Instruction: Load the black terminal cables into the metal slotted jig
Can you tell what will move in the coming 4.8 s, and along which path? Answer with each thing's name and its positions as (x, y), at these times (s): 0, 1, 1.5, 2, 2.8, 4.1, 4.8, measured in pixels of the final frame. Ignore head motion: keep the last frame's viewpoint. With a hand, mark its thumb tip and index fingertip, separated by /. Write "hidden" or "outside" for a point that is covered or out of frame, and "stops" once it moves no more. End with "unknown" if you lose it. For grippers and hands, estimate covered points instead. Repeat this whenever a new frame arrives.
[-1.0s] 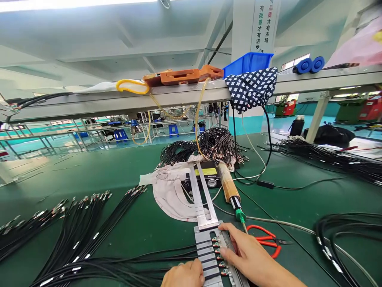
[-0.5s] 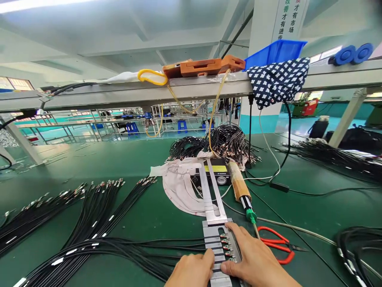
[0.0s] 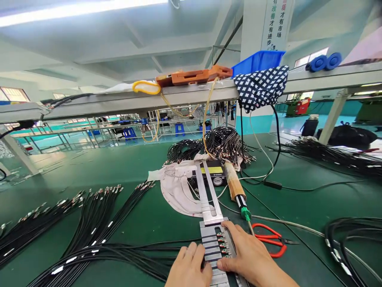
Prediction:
right hand: (226, 261)/(221, 223) (227, 258)/(220, 225) (227, 247)/(221, 223) (229, 258)/(221, 224) (229, 268)/(222, 228) (228, 255)/(221, 221) (233, 271)/(221, 224)

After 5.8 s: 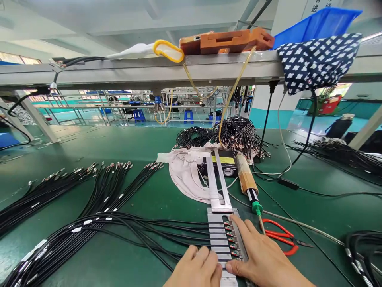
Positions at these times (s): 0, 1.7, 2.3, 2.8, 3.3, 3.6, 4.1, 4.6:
right hand: (237, 263)/(231, 217) (238, 245)/(231, 209) (250, 263)/(231, 214) (253, 282)/(231, 219) (253, 268)/(232, 222) (253, 280)/(233, 219) (255, 286)/(233, 222) (249, 252)/(235, 225)

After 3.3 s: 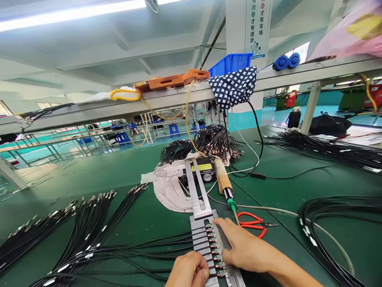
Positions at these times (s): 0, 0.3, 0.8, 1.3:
right hand: (228, 262)/(211, 225) (229, 273)/(212, 222) (231, 278)/(212, 226) (224, 248)/(214, 227)

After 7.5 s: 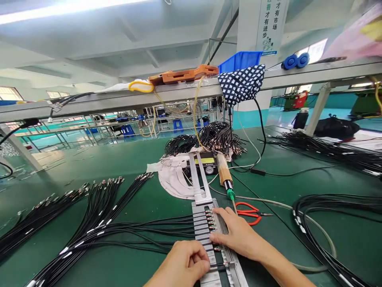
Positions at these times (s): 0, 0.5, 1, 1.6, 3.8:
right hand: (214, 238)/(212, 211) (218, 226)/(212, 213) (221, 239)/(214, 217) (219, 258)/(213, 218) (224, 263)/(214, 218)

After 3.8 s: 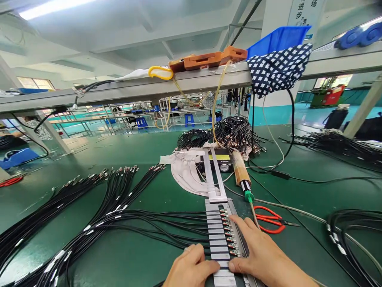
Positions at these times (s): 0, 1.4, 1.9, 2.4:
right hand: (239, 267)/(228, 217) (239, 275)/(229, 219) (259, 285)/(233, 222) (249, 261)/(232, 224)

